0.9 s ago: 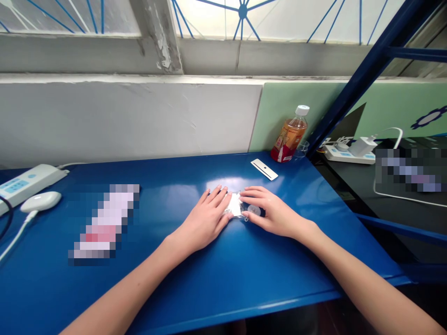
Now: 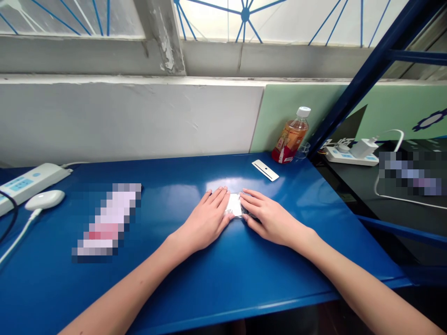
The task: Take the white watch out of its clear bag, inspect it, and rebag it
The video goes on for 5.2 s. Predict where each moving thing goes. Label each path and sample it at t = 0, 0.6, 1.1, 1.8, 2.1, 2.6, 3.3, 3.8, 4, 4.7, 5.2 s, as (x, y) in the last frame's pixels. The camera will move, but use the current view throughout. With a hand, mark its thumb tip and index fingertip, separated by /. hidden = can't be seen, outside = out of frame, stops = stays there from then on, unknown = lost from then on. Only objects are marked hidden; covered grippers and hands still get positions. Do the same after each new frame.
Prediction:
white wristwatch: hidden hidden hidden hidden hidden (244, 198) (241, 210) (237, 208) stops
clear bag with white card and round tag: (235, 205) (234, 205) (234, 205) (233, 205) (234, 205) (239, 201) (242, 219) (238, 215) stops
left hand: (233, 215)/(232, 195) (234, 215)/(232, 195) (233, 216)/(232, 196) (236, 219)/(233, 195) (235, 217)/(236, 194) (232, 214)/(236, 185) (241, 236)/(242, 195) (237, 235)/(237, 194) (234, 240)/(233, 192) (232, 241)/(227, 189) (232, 240)/(226, 189)
right hand: (246, 216)/(235, 205) (240, 218)/(234, 207) (244, 211)/(236, 207) (244, 208)/(236, 198) (252, 199)/(240, 194) (261, 194)/(253, 193) (248, 195)/(243, 193) (250, 239)/(240, 191) (249, 238)/(239, 190) (249, 238)/(240, 188) (250, 237)/(241, 187)

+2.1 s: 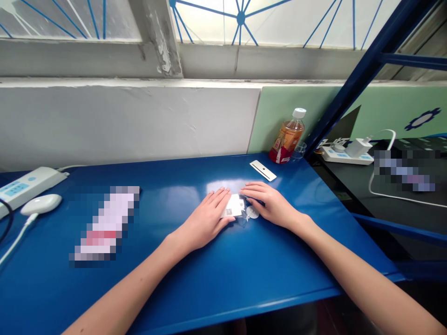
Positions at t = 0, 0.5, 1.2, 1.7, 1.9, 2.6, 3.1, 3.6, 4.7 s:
white wristwatch: hidden (242, 199) (240, 211) (236, 209) stops
clear bag with white card and round tag: (233, 206) (237, 202) (241, 219) (237, 216) stops
left hand: (234, 218)/(234, 195) (231, 215)/(234, 186) (240, 237)/(240, 195) (236, 236)/(235, 195) (233, 240)/(232, 193) (231, 241)/(226, 190) stops
right hand: (251, 199)/(239, 194) (259, 195)/(251, 194) (247, 196)/(242, 194) (249, 240)/(238, 192) (248, 239)/(238, 191) (248, 238)/(239, 189) (249, 237)/(240, 188) (249, 237)/(240, 189) (249, 228)/(241, 188)

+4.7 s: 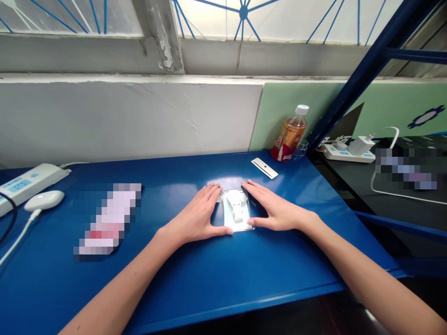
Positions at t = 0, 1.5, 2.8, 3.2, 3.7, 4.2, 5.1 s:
clear bag with white card and round tag: (237, 211) (231, 205) (231, 204) (232, 204) (232, 203) (235, 198) (234, 205)
left hand: (233, 235)/(225, 189) (224, 224)/(220, 193) (224, 220)/(223, 192) (225, 220)/(222, 196) (224, 216)/(223, 191) (221, 202)/(229, 194) (228, 218)/(226, 190)
right hand: (250, 225)/(242, 185) (250, 221)/(241, 189) (250, 222)/(240, 187) (253, 223)/(245, 186) (252, 223)/(245, 187) (254, 201)/(244, 194) (249, 206)/(241, 189)

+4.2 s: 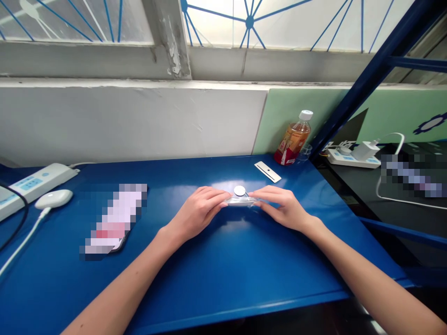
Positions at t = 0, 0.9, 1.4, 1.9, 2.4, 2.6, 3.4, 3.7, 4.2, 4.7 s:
white wristwatch: (240, 200) hidden hidden hidden hidden hidden hidden hidden (249, 202) hidden
left hand: (225, 204)/(233, 197) (231, 221)/(230, 193) (229, 231)/(224, 194) (230, 236)/(226, 191) (238, 221)/(235, 191) (239, 221)/(236, 196) (237, 222)/(235, 197) (237, 221)/(234, 197) (231, 221)/(228, 196) (237, 222)/(232, 191)
right hand: (258, 204)/(248, 197) (253, 209)/(245, 193) (251, 229)/(243, 194) (253, 230)/(246, 190) (247, 217)/(245, 187) (246, 214)/(245, 187) (253, 204)/(242, 190) (257, 202)/(244, 190) (258, 201)/(250, 197) (254, 206)/(246, 202)

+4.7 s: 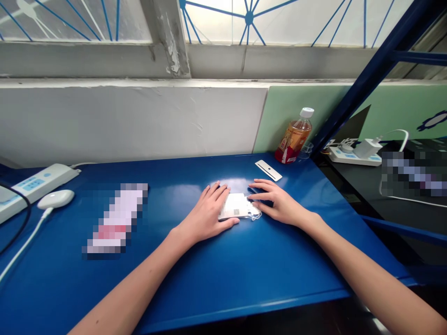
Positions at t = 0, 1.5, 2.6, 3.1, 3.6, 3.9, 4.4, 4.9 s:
white wristwatch: hidden (253, 199) (277, 189) (273, 181) (239, 167) (238, 169) (238, 170) (235, 176)
clear bag with white card and round tag: (237, 207) (232, 204) (234, 204) (236, 204) (219, 192) stops
left hand: (237, 221)/(232, 190) (235, 216)/(231, 195) (237, 216)/(231, 193) (236, 212)/(233, 188) (254, 177)/(263, 193) (248, 179)/(262, 191) (244, 180)/(258, 191) (240, 186)/(254, 197)
right hand: (255, 205)/(247, 200) (256, 209)/(247, 195) (276, 174)/(268, 182) (269, 163)/(259, 161) (240, 138)/(222, 134) (234, 150)/(214, 152) (239, 145)/(215, 154) (231, 155)/(211, 160)

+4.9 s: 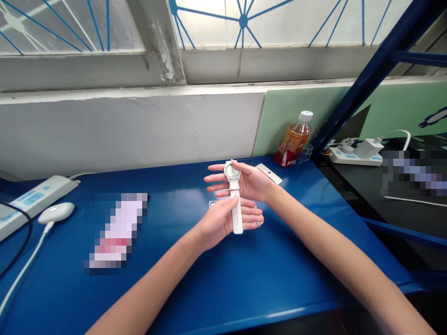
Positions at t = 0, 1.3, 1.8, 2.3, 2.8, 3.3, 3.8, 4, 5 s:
white wristwatch: (234, 185) (238, 195) (240, 195) (241, 194) (242, 195) (241, 195) (257, 179) (267, 174) (243, 198)
left hand: (239, 195)/(255, 207) (247, 207)/(260, 217) (246, 207)/(263, 219) (246, 208)/(262, 218) (248, 208)/(262, 217) (248, 208)/(261, 219) (237, 196)/(256, 211) (237, 197)/(261, 216) (251, 205)/(257, 215)
right hand: (229, 164)/(210, 171) (243, 168)/(219, 180) (249, 165)/(222, 181) (252, 163)/(224, 181) (255, 160)/(223, 180) (246, 173)/(223, 179) (262, 154)/(260, 158) (267, 151)/(260, 152) (244, 169)/(227, 176)

